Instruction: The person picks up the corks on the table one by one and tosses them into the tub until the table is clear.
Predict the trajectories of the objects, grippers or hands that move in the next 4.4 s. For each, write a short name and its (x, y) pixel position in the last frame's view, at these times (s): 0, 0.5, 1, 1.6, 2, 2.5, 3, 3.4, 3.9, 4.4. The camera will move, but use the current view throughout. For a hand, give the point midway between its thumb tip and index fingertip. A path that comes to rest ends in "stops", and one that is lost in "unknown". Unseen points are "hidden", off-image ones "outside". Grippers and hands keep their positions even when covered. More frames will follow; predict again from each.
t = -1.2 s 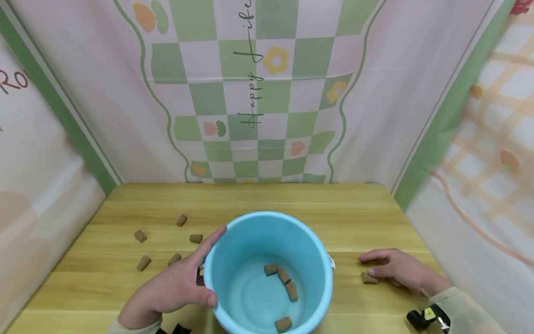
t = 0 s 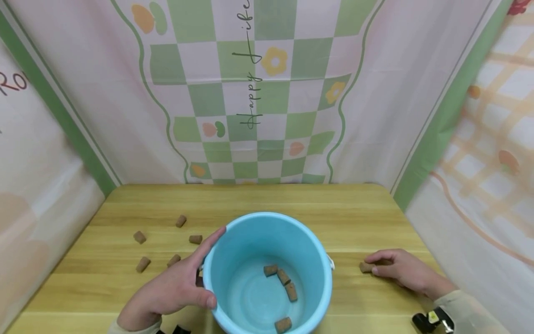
brown cork: (367, 267) (367, 265) (368, 261) (376, 237) (370, 219) (344, 217) (318, 222) (303, 232) (279, 264) (241, 297)
right hand: (380, 265) (381, 262) (381, 257) (389, 236) (383, 218) (358, 216) (334, 220) (319, 229) (302, 241) (309, 237)

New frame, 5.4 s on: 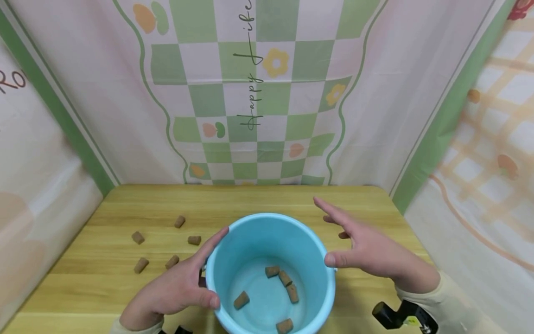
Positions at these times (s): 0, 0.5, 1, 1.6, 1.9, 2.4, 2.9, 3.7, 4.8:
left hand: (234, 259) (235, 259) (235, 260) (236, 259) (236, 259) (236, 259) (237, 259) (236, 260) (210, 242)
right hand: (331, 228) (336, 242) (332, 257) (330, 264) (330, 265) (330, 264) (330, 268) stops

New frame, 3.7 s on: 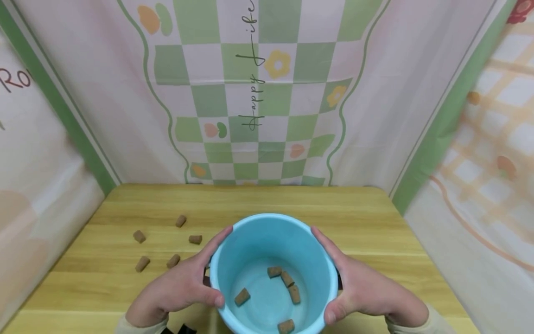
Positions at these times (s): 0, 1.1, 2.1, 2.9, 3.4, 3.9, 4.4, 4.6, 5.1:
left hand: (239, 258) (212, 241) (187, 234) (143, 220) (145, 226) (147, 233) (152, 232) stops

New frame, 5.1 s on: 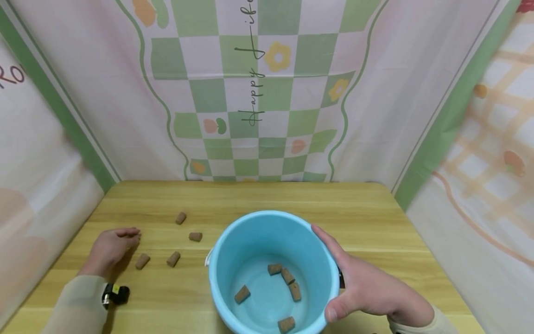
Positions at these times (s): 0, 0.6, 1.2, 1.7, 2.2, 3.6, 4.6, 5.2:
brown cork: (136, 237) (134, 238) (129, 239) (133, 224) (142, 217) (206, 216) (222, 227) (223, 229)
left hand: (152, 233) (150, 233) (143, 231) (148, 220) (157, 213) (221, 215) (237, 226) (239, 226)

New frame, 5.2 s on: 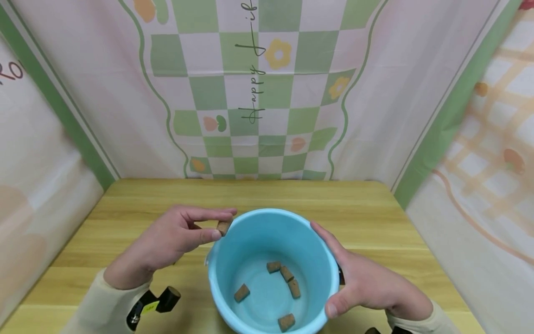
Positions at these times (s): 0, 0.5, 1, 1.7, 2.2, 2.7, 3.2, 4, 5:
brown cork: (224, 226) (229, 229) (257, 320) stops
left hand: (240, 224) (244, 227) (240, 227) (228, 222) (213, 224) (189, 211) (162, 216) (148, 240) (154, 253)

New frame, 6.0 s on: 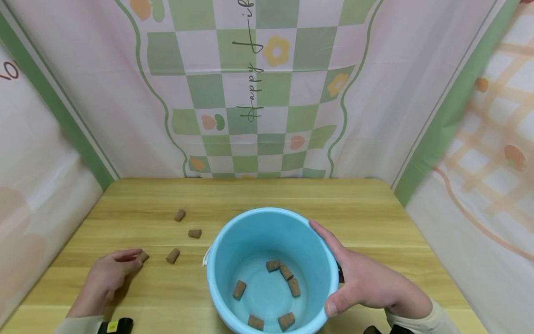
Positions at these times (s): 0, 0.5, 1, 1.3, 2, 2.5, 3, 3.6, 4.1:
brown cork: (143, 257) (141, 255) (141, 249) (144, 245) (163, 229) (176, 222) (198, 225) (216, 226) (225, 225)
left hand: (153, 256) (151, 253) (152, 246) (155, 240) (172, 225) (186, 220) (209, 222) (227, 224) (236, 223)

